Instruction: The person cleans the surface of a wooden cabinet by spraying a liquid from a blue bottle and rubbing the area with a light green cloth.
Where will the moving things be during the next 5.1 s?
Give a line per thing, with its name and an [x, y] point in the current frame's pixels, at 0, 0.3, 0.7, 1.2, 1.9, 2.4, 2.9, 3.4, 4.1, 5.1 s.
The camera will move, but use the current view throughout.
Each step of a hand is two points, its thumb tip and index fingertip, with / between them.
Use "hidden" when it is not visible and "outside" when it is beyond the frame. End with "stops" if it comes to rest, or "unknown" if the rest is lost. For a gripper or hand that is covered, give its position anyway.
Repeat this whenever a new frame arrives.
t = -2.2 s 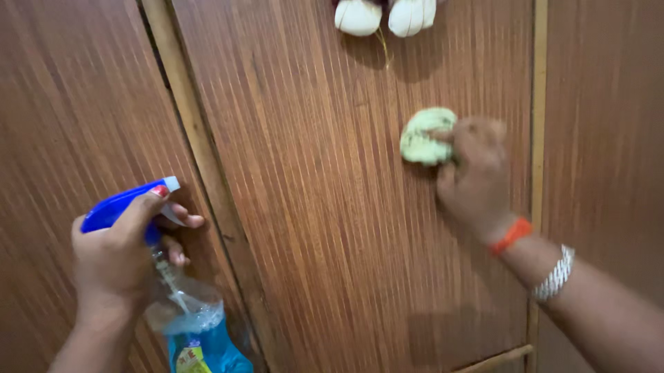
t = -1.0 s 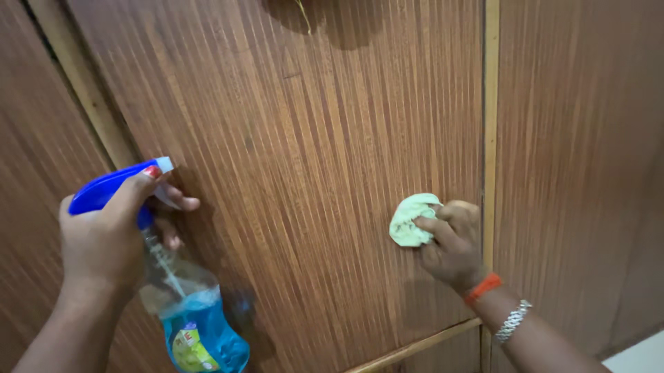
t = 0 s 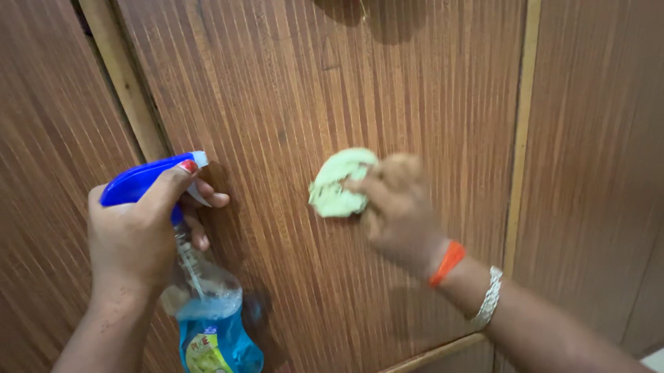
blue spray bottle: [201, 282] [196, 286] [193, 299] [200, 305] [196, 310] [198, 306] [193, 308] [195, 304] [183, 297] [170, 292]
light green cloth: [342, 183] [336, 247] [335, 229] [232, 158] [246, 265] [348, 228] [275, 218] [340, 262] [333, 171] [393, 181]
left hand: [183, 164]/[201, 171] [181, 167]/[198, 172] [168, 194]/[186, 195] [175, 199]/[190, 203] [169, 201]/[186, 204] [170, 201]/[187, 206] [169, 201]/[186, 202] [175, 199]/[190, 205] [165, 209]/[183, 209] [152, 152]/[170, 162]
right hand: [372, 200]/[352, 192] [353, 259]/[339, 250] [349, 238]/[335, 225] [270, 179]/[241, 158] [272, 274]/[253, 269] [351, 250]/[349, 241] [304, 220]/[280, 217] [348, 270]/[336, 262] [362, 179]/[338, 174] [417, 190]/[399, 188]

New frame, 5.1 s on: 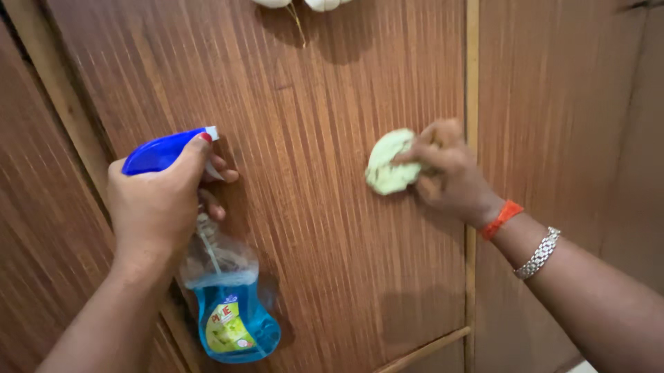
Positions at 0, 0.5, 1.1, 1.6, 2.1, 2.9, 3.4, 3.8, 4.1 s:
light green cloth: [393, 162] [321, 121] [405, 170] [364, 130] [412, 230] [414, 114] [445, 190] [459, 33] [467, 85]
right hand: [414, 168]/[399, 167] [355, 140]/[330, 132] [422, 183]/[413, 174] [391, 152]/[370, 136] [413, 241]/[412, 231] [440, 131]/[421, 120] [462, 209]/[450, 196] [481, 72]/[464, 48] [481, 119]/[468, 100]

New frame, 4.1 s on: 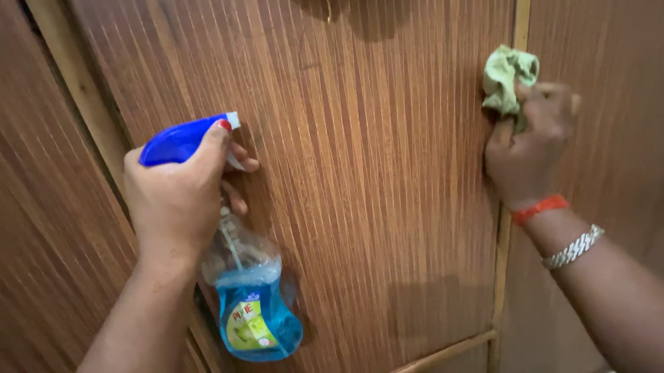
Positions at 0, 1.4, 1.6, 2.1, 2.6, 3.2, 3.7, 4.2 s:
blue spray bottle: [241, 252] [227, 259] [220, 259] [215, 262] stops
light green cloth: [508, 80] [406, 246] [445, 216] [383, 70] [407, 190] [332, 129] [397, 193] [372, 60]
left hand: [220, 123]/[235, 139] [212, 115]/[227, 135] [209, 117]/[226, 131] [209, 124]/[230, 134] [208, 124]/[228, 142] [205, 124]/[225, 148] [207, 126]/[224, 148] [212, 124]/[229, 152]
right hand: [522, 118]/[508, 96] [413, 262]/[412, 248] [457, 236]/[451, 220] [406, 104]/[395, 78] [420, 204]/[411, 193] [364, 154]/[344, 135] [407, 212]/[402, 198] [402, 97]/[380, 77]

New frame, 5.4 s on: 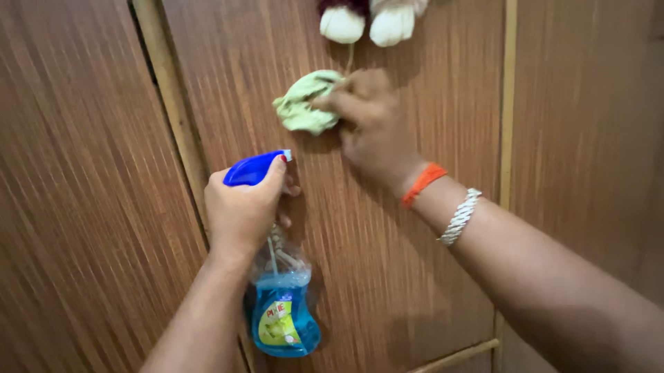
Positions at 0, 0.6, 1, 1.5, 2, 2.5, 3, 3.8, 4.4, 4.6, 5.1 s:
blue spray bottle: [278, 264] [249, 233] [252, 236] [256, 238] [255, 244] [252, 243] [259, 239] [264, 246] stops
light green cloth: [309, 102] [401, 171] [365, 86] [307, 143] [338, 102] [296, 112] [305, 137] [309, 192] [363, 140] [321, 122] [333, 210]
left hand: [282, 158]/[290, 165] [237, 120]/[246, 130] [237, 121]/[245, 130] [250, 121]/[257, 131] [244, 123]/[252, 136] [242, 123]/[250, 138] [249, 123]/[258, 131] [250, 132]/[259, 140] stops
right hand: [341, 114]/[319, 105] [406, 194]/[400, 179] [397, 106]/[381, 86] [332, 160]/[316, 146] [365, 128]/[345, 107] [331, 134]/[307, 115] [335, 157]/[311, 142] [326, 206]/[312, 195] [382, 160]/[368, 145] [351, 143]/[328, 124] [357, 216]/[339, 210]

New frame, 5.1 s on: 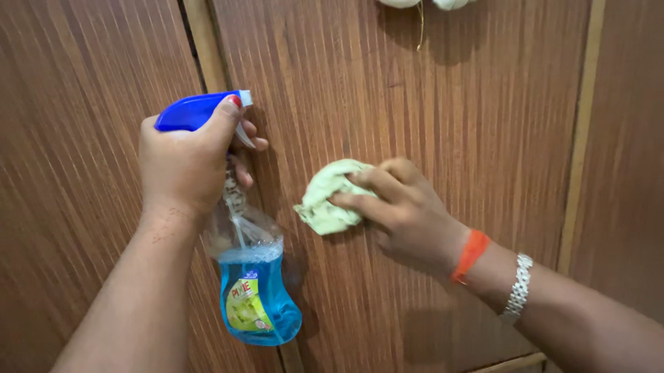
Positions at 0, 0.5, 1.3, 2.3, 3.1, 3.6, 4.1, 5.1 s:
blue spray bottle: [244, 230] [242, 231] [239, 230] [237, 241] [181, 200] [199, 201] [202, 205] [179, 180]
light green cloth: [334, 197] [417, 119] [365, 192] [310, 141] [321, 118] [268, 158] [287, 133] hidden
left hand: [234, 97]/[248, 112] [232, 97]/[245, 112] [226, 97]/[237, 110] [216, 97]/[233, 113] [181, 33]/[183, 61] [190, 57]/[192, 77] [219, 64]/[219, 80] [176, 65]/[182, 82]
right hand: [363, 206]/[341, 197] [434, 155]/[419, 122] [390, 211]/[370, 195] [340, 169]/[315, 145] [343, 124]/[326, 115] [300, 168]/[268, 151] [328, 142]/[296, 128] unknown

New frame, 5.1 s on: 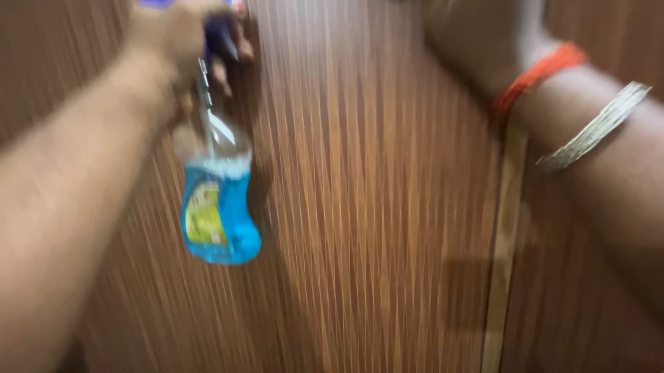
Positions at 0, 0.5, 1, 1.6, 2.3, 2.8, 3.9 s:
blue spray bottle: [216, 145] [200, 158] [216, 173] [231, 157] [216, 143] [216, 144] [305, 61]
light green cloth: hidden hidden [378, 26] outside [415, 22] outside outside
left hand: [229, 39]/[232, 56] [197, 19]/[212, 51] [225, 40]/[232, 54] [249, 17]/[251, 38] outside/[226, 18] outside/[223, 23] outside

